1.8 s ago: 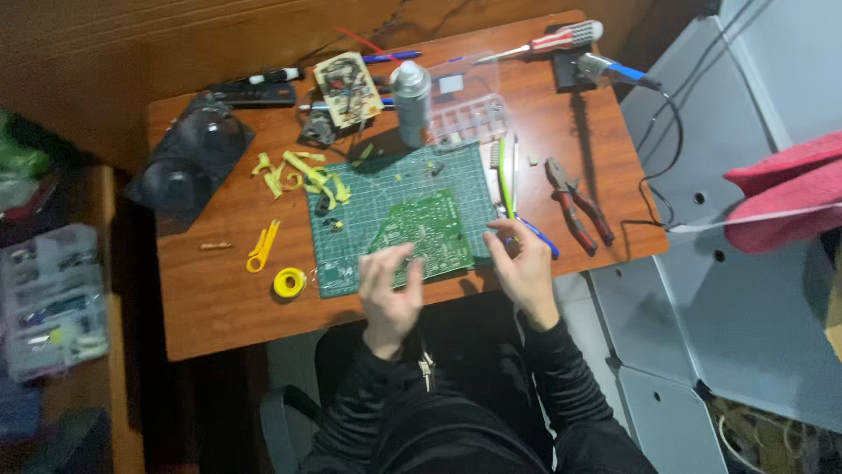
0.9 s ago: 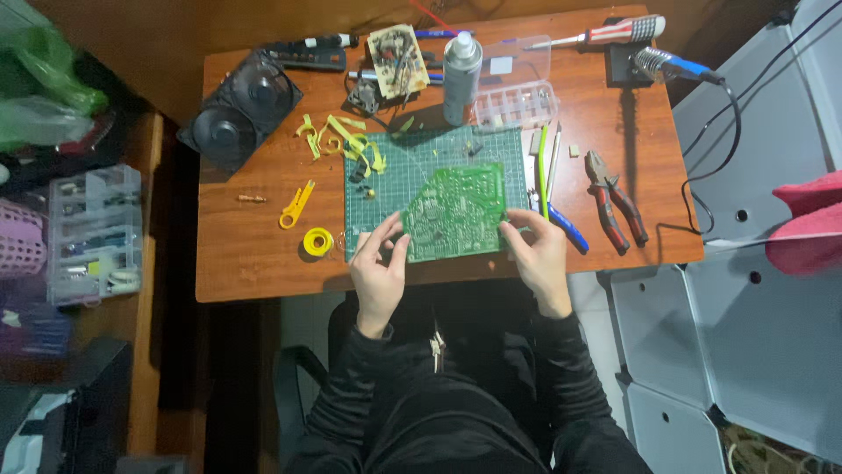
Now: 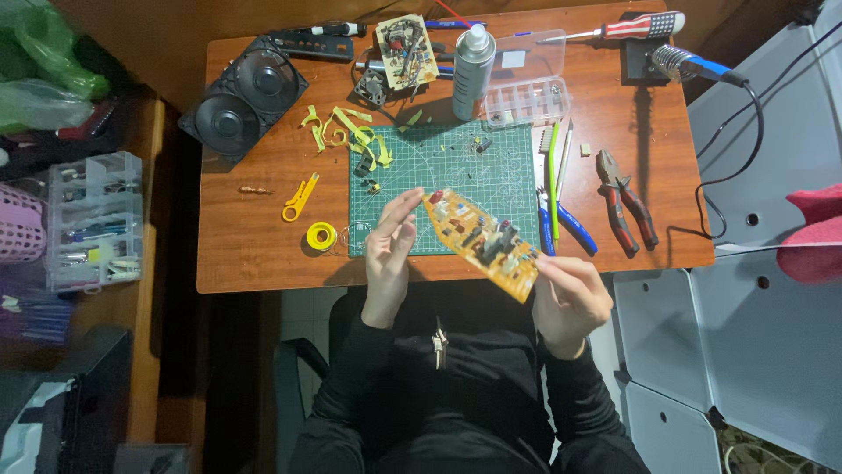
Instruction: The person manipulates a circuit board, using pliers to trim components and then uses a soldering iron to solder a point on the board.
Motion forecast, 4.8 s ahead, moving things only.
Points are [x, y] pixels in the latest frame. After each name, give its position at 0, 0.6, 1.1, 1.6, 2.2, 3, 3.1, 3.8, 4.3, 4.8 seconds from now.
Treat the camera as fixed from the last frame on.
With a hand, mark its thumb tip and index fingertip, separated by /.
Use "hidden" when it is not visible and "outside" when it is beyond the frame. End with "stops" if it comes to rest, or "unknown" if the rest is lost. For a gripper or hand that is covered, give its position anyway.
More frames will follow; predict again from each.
circuit board with cut corner, green and tan sides: [482, 242] [477, 252] [465, 247] [468, 247] [466, 248] [432, 281] [439, 267] [450, 230] [453, 218] [453, 209]
left hand: [410, 223]/[422, 196] [414, 238]/[423, 194] [404, 230]/[419, 195] [435, 260]/[418, 204] [439, 256]/[414, 207] [405, 268]/[401, 243] [415, 256]/[410, 233] [423, 222]/[414, 195] [456, 244]/[426, 192] [448, 233]/[429, 198]
right hand: [528, 256]/[535, 261] [520, 277]/[520, 292] [498, 283]/[501, 297] [500, 289]/[501, 302] [495, 293]/[499, 305] [466, 315]/[461, 321] [468, 305]/[463, 312] [473, 267]/[462, 272] [477, 258]/[468, 257] [507, 234]/[510, 227]

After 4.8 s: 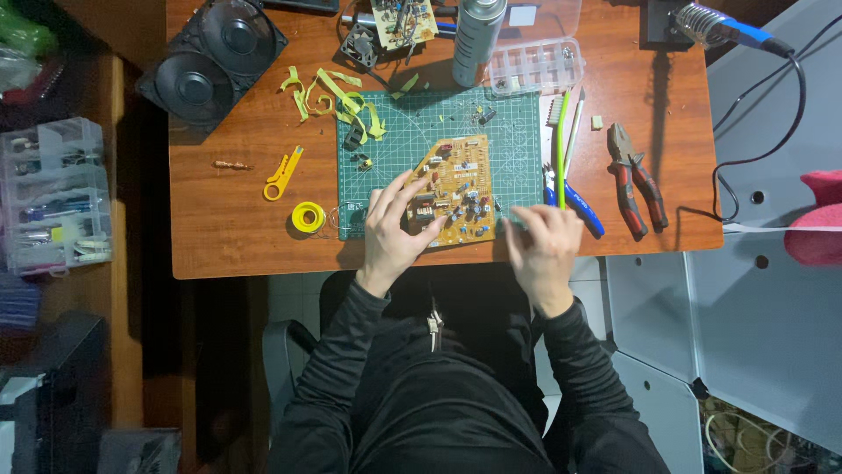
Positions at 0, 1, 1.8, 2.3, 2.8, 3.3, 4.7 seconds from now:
tiny electronic component with wire leads: [499, 207] hidden [514, 212] hidden hidden hidden [470, 233]
left hand: [446, 217]/[427, 178] [444, 218]/[423, 183] [449, 217]/[418, 179] [453, 215]/[424, 180] [451, 213]/[427, 184] [440, 219]/[425, 194] [466, 232]/[460, 235]
right hand: [510, 217]/[513, 210] [505, 204]/[506, 204] [514, 213]/[517, 210] [515, 209]/[517, 208] [508, 208]/[509, 205] [505, 207]/[506, 204] [478, 232]/[471, 231]

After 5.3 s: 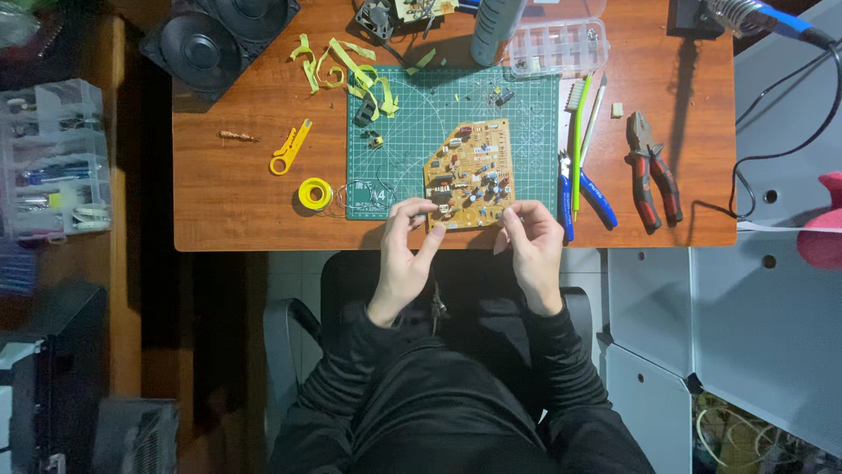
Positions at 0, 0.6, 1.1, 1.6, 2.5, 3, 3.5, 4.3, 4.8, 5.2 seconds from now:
left hand: [440, 226]/[434, 209] [422, 203]/[406, 178] [451, 207]/[428, 168] [448, 206]/[430, 180] [448, 205]/[435, 187] [449, 206]/[434, 188] [446, 202]/[434, 185] [481, 248]/[484, 240] [479, 248]/[480, 248] [487, 236]/[488, 235]
right hand: [507, 211]/[505, 213] [498, 209]/[496, 212] [491, 213]/[491, 215] [486, 211]/[486, 212] [486, 216]/[490, 219] [486, 216]/[496, 205] [496, 219]/[499, 212] [479, 252]/[485, 243] [479, 256]/[476, 281] [493, 237]/[492, 271]

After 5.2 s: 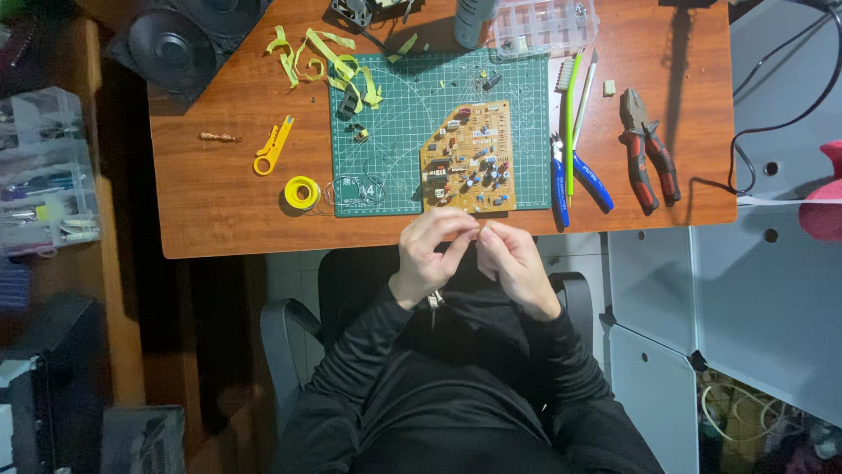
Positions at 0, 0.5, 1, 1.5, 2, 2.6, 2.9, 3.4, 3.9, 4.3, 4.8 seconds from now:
red and black handled pliers: [642, 141] [642, 141] [642, 141] [642, 141] [652, 136] [650, 138] [640, 186] [527, 249] [520, 256] stops
tiny electronic component with wire leads: [480, 226] [478, 198] [478, 208] [490, 218] [499, 217] [502, 216] [499, 214] [491, 213] [488, 220] stops
left hand: [478, 228]/[479, 226] [476, 202]/[477, 197] [460, 206]/[476, 208] [484, 222]/[494, 209] [494, 221]/[493, 211] [496, 218]/[492, 206] [498, 214]/[494, 210] [484, 211]/[486, 210] [480, 219]/[485, 221] [476, 213]/[480, 217] [477, 222]/[484, 217]
right hand: [485, 228]/[485, 262] [483, 200]/[493, 233] [486, 211]/[490, 251] [489, 214]/[492, 250] [640, 145]/[663, 147] [642, 149]/[659, 159] [613, 205]/[615, 209] [528, 281]/[510, 290] [525, 284]/[515, 294] [518, 271]/[509, 286] [516, 271]/[526, 291]

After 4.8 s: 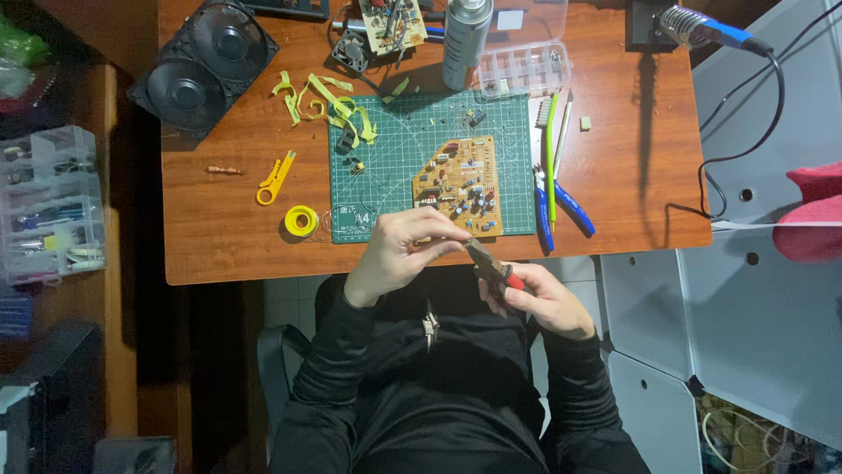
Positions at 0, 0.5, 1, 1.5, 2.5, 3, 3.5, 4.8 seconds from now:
red and black handled pliers: [500, 274] [501, 281] [495, 289] [486, 286] [491, 283] [489, 294] [494, 295] [480, 259]
tiny electronic component with wire leads: [468, 242] [467, 249] [459, 256] [452, 254] [456, 248] [453, 261] [456, 271] [454, 230]
left hand: [462, 246]/[469, 242] [460, 252]/[455, 258] [457, 258]/[447, 269] [447, 249]/[444, 278] [444, 243]/[433, 276] [448, 248]/[437, 280] [454, 263]/[435, 286] [447, 219]/[444, 248]
right hand: [501, 292]/[511, 311] [504, 297]/[516, 321] [493, 301]/[506, 331] [479, 299]/[498, 311] [498, 304]/[498, 321] [496, 307]/[502, 321] [501, 310]/[505, 322] [485, 262]/[510, 292]

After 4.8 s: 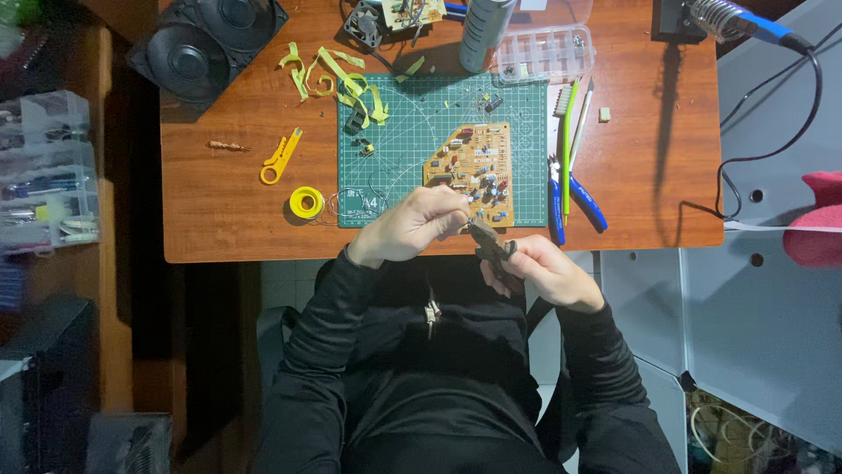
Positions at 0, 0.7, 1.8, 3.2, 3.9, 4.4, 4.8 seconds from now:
red and black handled pliers: [501, 253] [495, 249] [491, 247] [488, 256] [488, 247] [493, 242] [496, 229]
tiny electronic component with wire leads: [468, 220] [463, 216] [454, 207] [458, 220] [456, 212] stops
left hand: [463, 208]/[456, 237] [457, 209]/[447, 245] [445, 201]/[436, 241] [455, 206]/[444, 238] [451, 199]/[438, 234] [439, 189]/[437, 229] [441, 191]/[446, 233]
right hand: [500, 254]/[523, 286] [489, 259]/[494, 285] [487, 258]/[487, 269] [479, 260]/[483, 287] [492, 251]/[504, 285] [483, 254]/[491, 256] [481, 240]/[497, 241]

